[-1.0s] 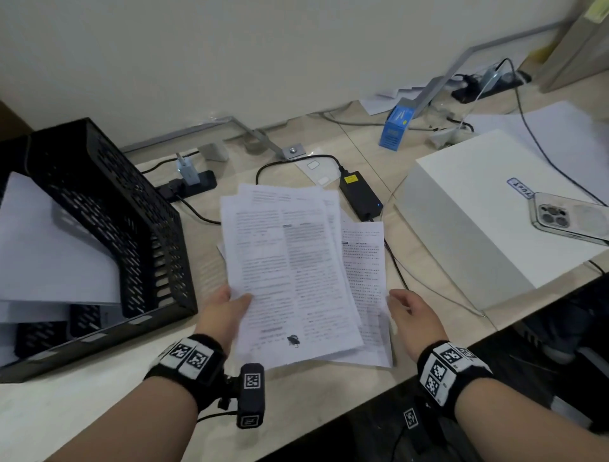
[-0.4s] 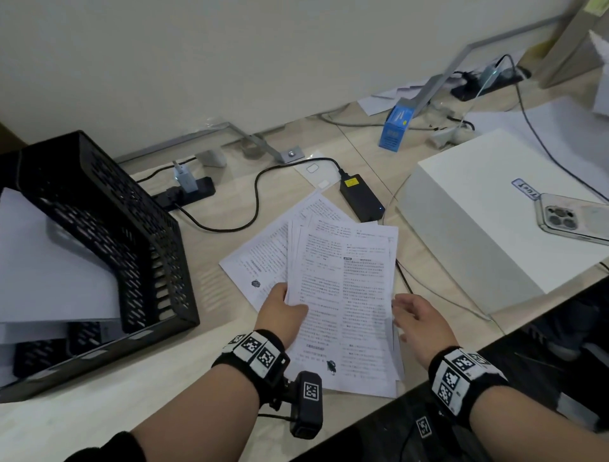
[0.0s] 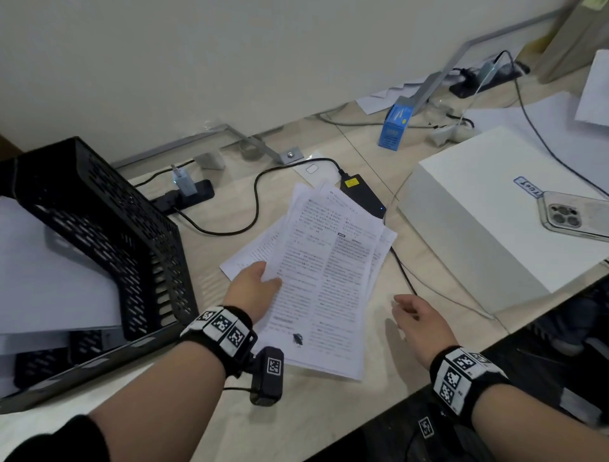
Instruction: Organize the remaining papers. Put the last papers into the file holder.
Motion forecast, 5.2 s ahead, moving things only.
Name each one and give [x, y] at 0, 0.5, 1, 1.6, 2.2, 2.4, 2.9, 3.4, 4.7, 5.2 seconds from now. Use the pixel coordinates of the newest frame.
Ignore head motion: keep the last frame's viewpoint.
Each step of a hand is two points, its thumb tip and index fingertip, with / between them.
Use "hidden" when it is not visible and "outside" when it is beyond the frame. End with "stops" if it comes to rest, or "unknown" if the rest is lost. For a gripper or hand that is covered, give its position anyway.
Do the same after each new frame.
stack of printed papers: [324, 281] [320, 298] [323, 313] [307, 314] [297, 307] [310, 303] [333, 273] [320, 278] [325, 268] [292, 276]
left hand: [278, 278]/[283, 275] [271, 283]/[267, 276] [283, 288]/[276, 286] [258, 301]/[264, 289] [256, 273]/[244, 271] [224, 265]/[216, 253] [226, 265]/[232, 264] [222, 240]/[233, 240] [266, 277]/[266, 264] [238, 299]/[236, 290]
right hand: [395, 307]/[392, 299] [387, 306]/[385, 296] [370, 306]/[371, 290] [355, 308]/[384, 270] [355, 283]/[349, 281] [385, 278]/[377, 270] [408, 266]/[403, 254] [397, 281]/[391, 267] [384, 283]/[379, 273] [347, 276]/[339, 278]

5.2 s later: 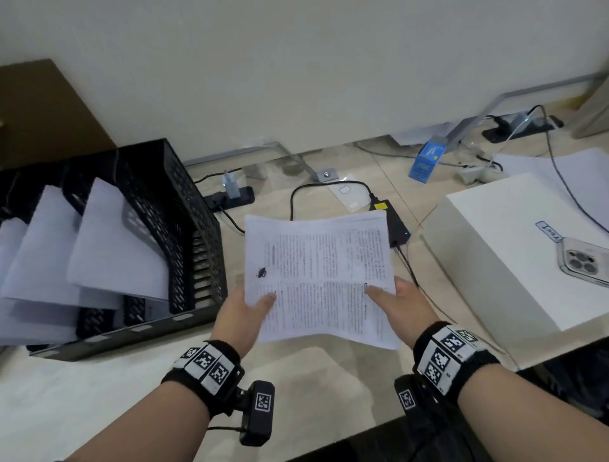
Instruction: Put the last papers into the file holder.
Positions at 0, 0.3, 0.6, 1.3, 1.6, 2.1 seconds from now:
stack of printed papers: [321, 279] [249, 275] [196, 275] [164, 233] stops
left hand: [271, 291]/[270, 284] [180, 308]/[177, 285] [167, 301]/[175, 276] [164, 282]/[172, 278] [179, 293]/[183, 290] [170, 292]/[175, 295]
right hand: [371, 286]/[363, 287] [303, 281]/[288, 268] [199, 273]/[170, 253] [146, 227]/[127, 222] [148, 231]/[130, 227] [143, 222]/[170, 216]

